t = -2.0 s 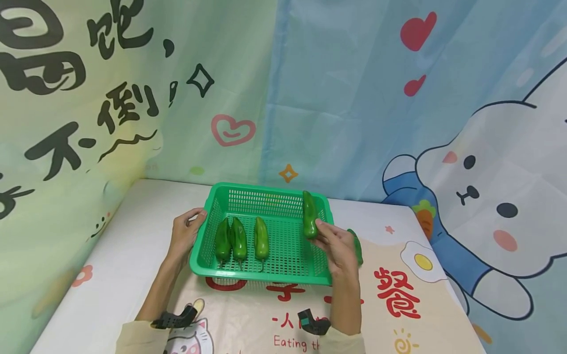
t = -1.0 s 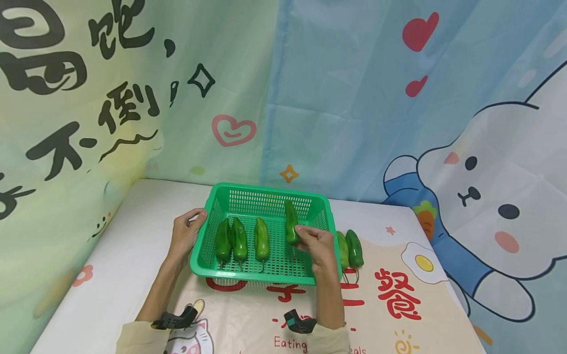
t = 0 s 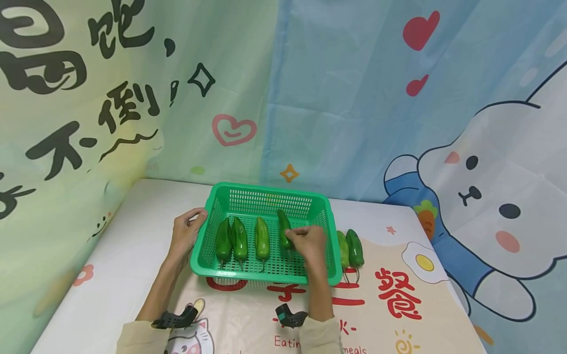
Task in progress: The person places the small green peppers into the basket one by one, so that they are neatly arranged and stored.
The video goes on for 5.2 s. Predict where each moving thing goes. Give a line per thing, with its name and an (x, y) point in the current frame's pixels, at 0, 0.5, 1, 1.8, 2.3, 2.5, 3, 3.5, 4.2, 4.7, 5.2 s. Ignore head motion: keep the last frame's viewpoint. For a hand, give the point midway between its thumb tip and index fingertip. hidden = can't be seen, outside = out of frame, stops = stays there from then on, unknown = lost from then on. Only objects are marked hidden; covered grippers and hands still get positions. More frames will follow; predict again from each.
slender green pepper: (284, 229) (278, 236) (267, 239) stops
right hand: (295, 230) (289, 234) (280, 242) (280, 237) (285, 234) (289, 231) (303, 226) (317, 221) (347, 224) (365, 231) (370, 239)

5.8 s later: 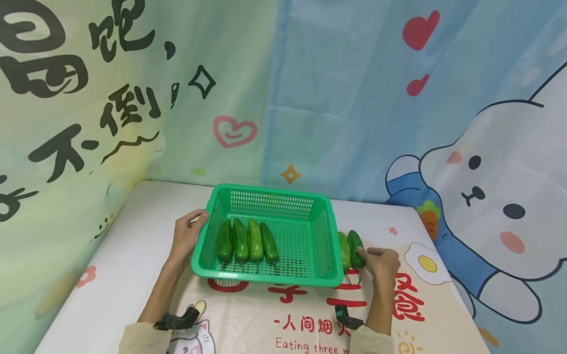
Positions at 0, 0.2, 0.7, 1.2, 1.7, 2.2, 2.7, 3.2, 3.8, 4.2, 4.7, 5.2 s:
dark green pepper: (356, 249) (356, 249) (355, 249) (356, 249) (361, 247) (363, 244) (361, 241) (360, 238) (359, 235) (356, 232) (349, 227) (338, 224)
right hand: (369, 247) (367, 249) (364, 249) (365, 249) (366, 247) (372, 244) (371, 242) (372, 238) (371, 235) (368, 233) (360, 230) (351, 228)

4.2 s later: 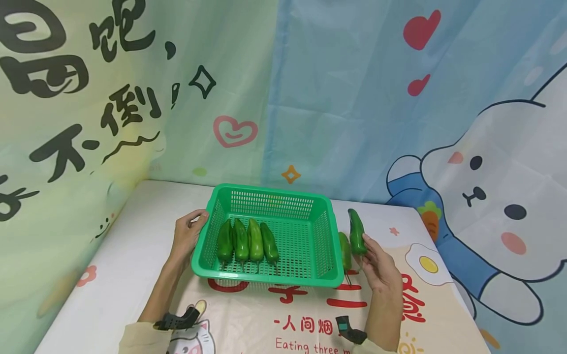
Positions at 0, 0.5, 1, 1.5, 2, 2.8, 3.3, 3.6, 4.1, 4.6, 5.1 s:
dark green pepper: (356, 232) (349, 228) (338, 224) (327, 219) (311, 219) (297, 222) (288, 228) (288, 232) (281, 239) stops
right hand: (368, 233) (361, 231) (351, 228) (337, 223) (323, 223) (308, 224) (299, 229) (298, 234) (290, 238) stops

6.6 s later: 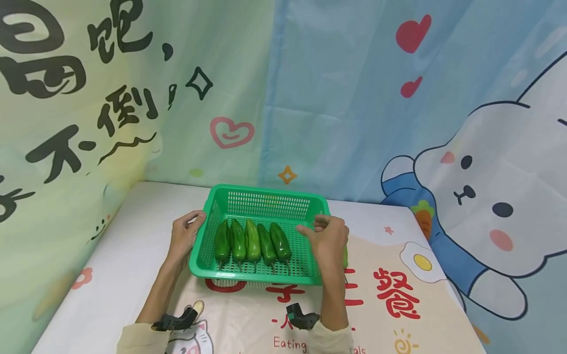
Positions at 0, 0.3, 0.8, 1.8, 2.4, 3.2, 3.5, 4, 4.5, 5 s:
right hand: (314, 219) (328, 217) (351, 218) (355, 238) (351, 244) (348, 245) (351, 247) (352, 249) (354, 247) (354, 243)

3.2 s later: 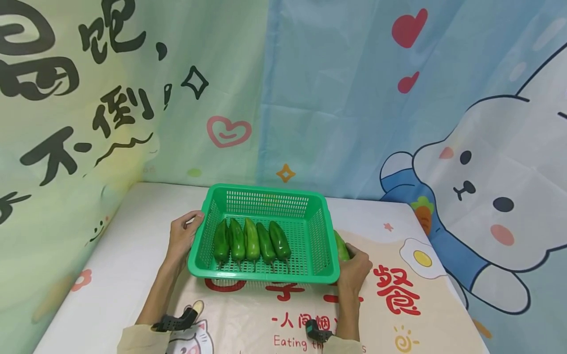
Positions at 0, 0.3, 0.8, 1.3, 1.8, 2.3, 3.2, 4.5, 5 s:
light green pepper: (342, 248) (343, 247) (342, 247) (344, 247) (347, 244) (353, 242) (355, 238) (344, 231) (336, 227)
right hand: (347, 242) (350, 244) (351, 246) (353, 244) (353, 240) (363, 239) (363, 234) (354, 228) (346, 226)

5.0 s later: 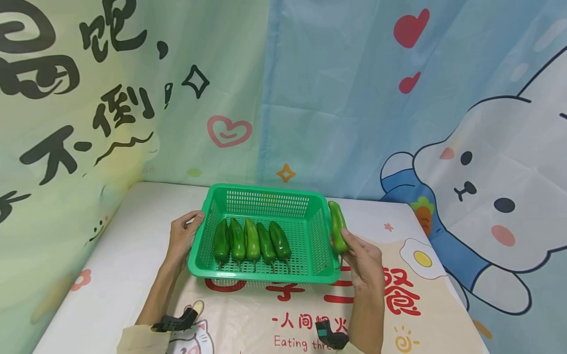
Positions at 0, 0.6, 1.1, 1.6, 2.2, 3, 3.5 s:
light green pepper: (338, 227) (328, 222) (316, 220) (307, 220) (295, 230) (289, 236) (290, 237)
right hand: (346, 226) (338, 223) (326, 221) (316, 220) (302, 231) (300, 237) (299, 238)

